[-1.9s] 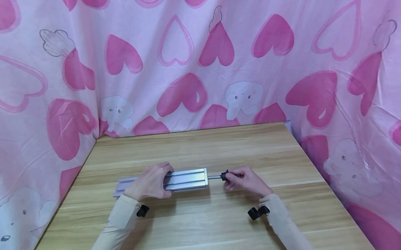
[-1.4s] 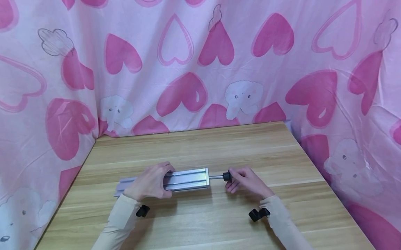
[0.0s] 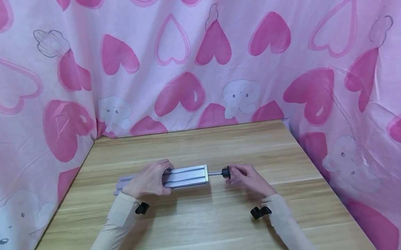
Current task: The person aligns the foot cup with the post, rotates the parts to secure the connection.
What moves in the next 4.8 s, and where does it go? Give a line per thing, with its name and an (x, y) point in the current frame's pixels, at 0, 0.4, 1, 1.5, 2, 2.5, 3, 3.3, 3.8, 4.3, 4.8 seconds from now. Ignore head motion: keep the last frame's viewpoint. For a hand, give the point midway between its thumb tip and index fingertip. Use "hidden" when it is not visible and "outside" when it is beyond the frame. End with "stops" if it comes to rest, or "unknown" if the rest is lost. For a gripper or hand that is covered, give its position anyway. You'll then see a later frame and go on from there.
right hand: (228, 172) (226, 174) (224, 175) (226, 176) (227, 172) (225, 177) (226, 177) (225, 173) (222, 173) (221, 170) (220, 173)

